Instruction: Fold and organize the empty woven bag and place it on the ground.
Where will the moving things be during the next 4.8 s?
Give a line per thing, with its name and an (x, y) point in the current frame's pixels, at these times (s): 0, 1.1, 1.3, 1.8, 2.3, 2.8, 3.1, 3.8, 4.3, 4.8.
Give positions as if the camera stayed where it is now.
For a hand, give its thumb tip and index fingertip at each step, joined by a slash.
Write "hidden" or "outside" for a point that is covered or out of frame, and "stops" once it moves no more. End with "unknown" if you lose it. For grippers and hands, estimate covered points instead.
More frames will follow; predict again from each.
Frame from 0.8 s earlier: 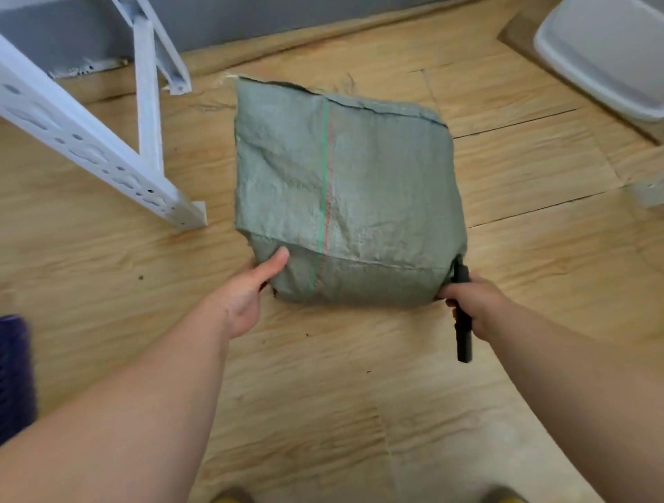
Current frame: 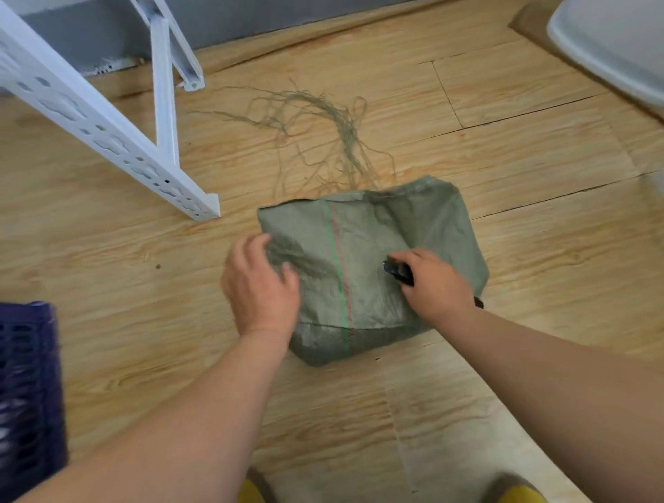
green woven bag: (368, 270) (360, 314) (356, 309) (334, 205) (247, 141) stops
black utility knife: (431, 284) (408, 283) (437, 297) (391, 265) (389, 255) (375, 255) (358, 295) hidden hidden hidden
left hand: (287, 264)/(266, 236) (327, 333)/(307, 282) (312, 313)/(256, 295) (304, 250)/(294, 246) (303, 235)/(309, 222) (276, 243)/(276, 223) (306, 283)/(307, 260) unknown
right hand: (405, 279)/(391, 249) (409, 288)/(390, 260) (414, 284)/(420, 274) (359, 250)/(363, 240) (359, 231)/(364, 215) (356, 250)/(358, 236) (325, 292)/(340, 260) unknown

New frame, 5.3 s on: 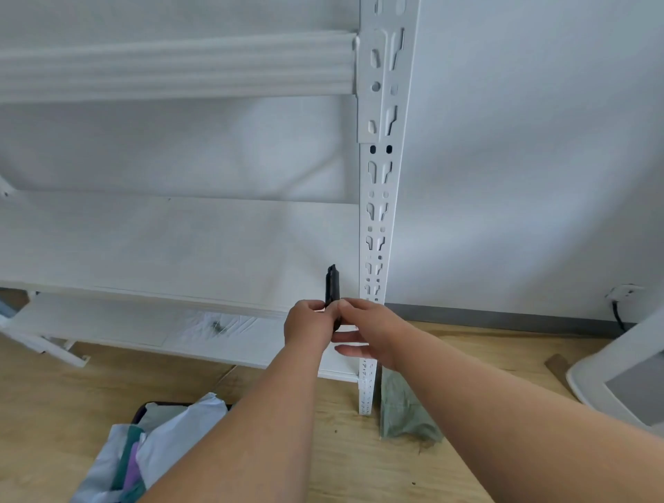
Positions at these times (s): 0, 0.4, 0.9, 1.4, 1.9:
black utility knife: (333, 297) (335, 285) (330, 275) (327, 264) (327, 267)
left hand: (340, 301)/(325, 302) (336, 305)/(331, 295) (325, 296)/(333, 293) (327, 291)/(341, 289) (325, 299)/(339, 297)
right hand: (338, 306)/(329, 306) (327, 285)/(322, 300) (316, 267)/(316, 287) (309, 259)/(311, 280) (311, 269)/(313, 290)

